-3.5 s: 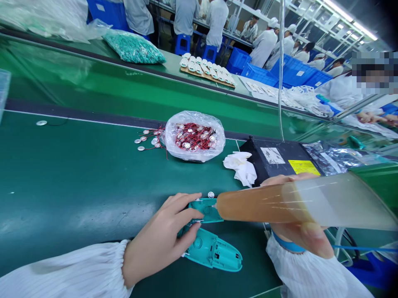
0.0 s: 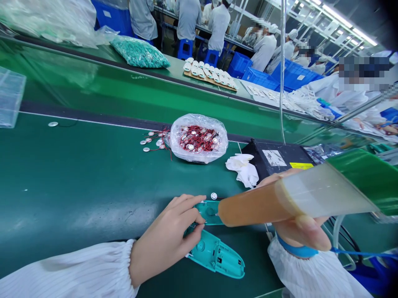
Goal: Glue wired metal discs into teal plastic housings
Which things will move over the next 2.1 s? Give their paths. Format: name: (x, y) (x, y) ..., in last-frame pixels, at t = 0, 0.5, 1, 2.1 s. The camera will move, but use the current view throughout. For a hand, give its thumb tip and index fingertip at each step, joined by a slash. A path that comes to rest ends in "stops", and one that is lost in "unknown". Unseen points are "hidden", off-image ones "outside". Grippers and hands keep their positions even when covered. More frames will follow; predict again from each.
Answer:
right hand: (308, 223)/(291, 183) (308, 222)/(297, 188) (313, 225)/(299, 182) (324, 228)/(297, 178)

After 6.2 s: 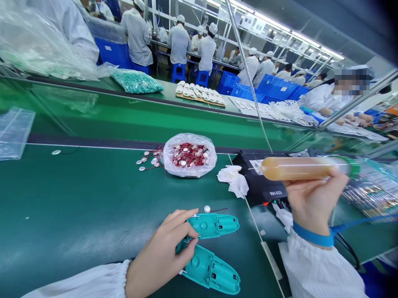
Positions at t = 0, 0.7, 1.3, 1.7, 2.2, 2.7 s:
amber glue syringe with green cap: (308, 168) (278, 177) (265, 190) (253, 202) stops
teal plastic housing: (211, 225) (207, 216) (204, 214) stops
teal plastic housing: (208, 269) (208, 269) (206, 253) stops
left hand: (191, 235)/(196, 244) (192, 262)/(194, 235) (186, 269)/(190, 238) (186, 269)/(189, 237) (187, 270)/(189, 237) (189, 271)/(187, 240)
right hand: (331, 169)/(319, 161) (299, 168)/(289, 165) unknown

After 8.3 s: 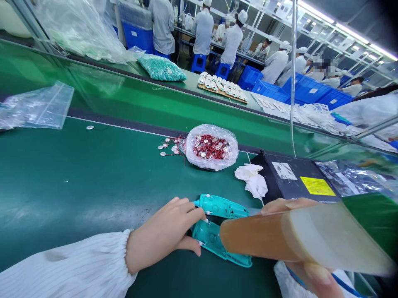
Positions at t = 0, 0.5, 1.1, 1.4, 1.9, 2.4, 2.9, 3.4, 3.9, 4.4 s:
amber glue syringe with green cap: hidden (369, 182) (301, 164) (296, 163) stops
teal plastic housing: (219, 243) (221, 241) (223, 241) (224, 237) stops
left hand: (204, 260)/(207, 225) (204, 255)/(202, 227) (203, 254)/(205, 228) (204, 251)/(206, 223) (204, 161)/(204, 162) (206, 154)/(202, 150) (202, 152)/(199, 149) (203, 141)/(201, 146) (226, 193)/(227, 198) (222, 205)/(226, 210)

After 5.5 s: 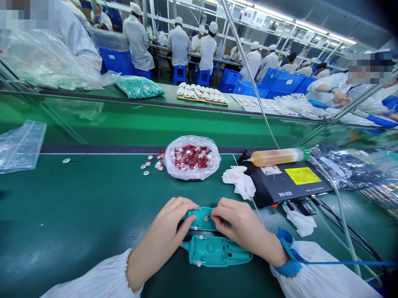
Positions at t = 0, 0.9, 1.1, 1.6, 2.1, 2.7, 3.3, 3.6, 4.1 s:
teal plastic housing: (211, 219) (211, 218) (211, 218) (212, 218) (212, 218) (215, 218) (210, 216) (212, 218) (224, 226)
crumpled white tissue: (301, 223) (301, 223) (301, 223) (301, 223) (301, 223) (301, 223) (301, 223) (298, 216) (261, 218)
left hand: (192, 215)/(200, 213) (192, 215)/(200, 213) (193, 214)/(200, 212) (192, 214)/(201, 211) (192, 215)/(201, 211) (192, 211)/(199, 205) (190, 210)/(194, 205) (191, 211)/(195, 205) (202, 213)/(208, 213)
right hand: (215, 214)/(213, 222) (214, 221)/(209, 224) (214, 224)/(208, 223) (216, 223)/(207, 221) (215, 223)/(208, 225) (236, 193)/(226, 195) (306, 199)/(298, 199) (310, 221)/(303, 216) (273, 222)/(270, 226)

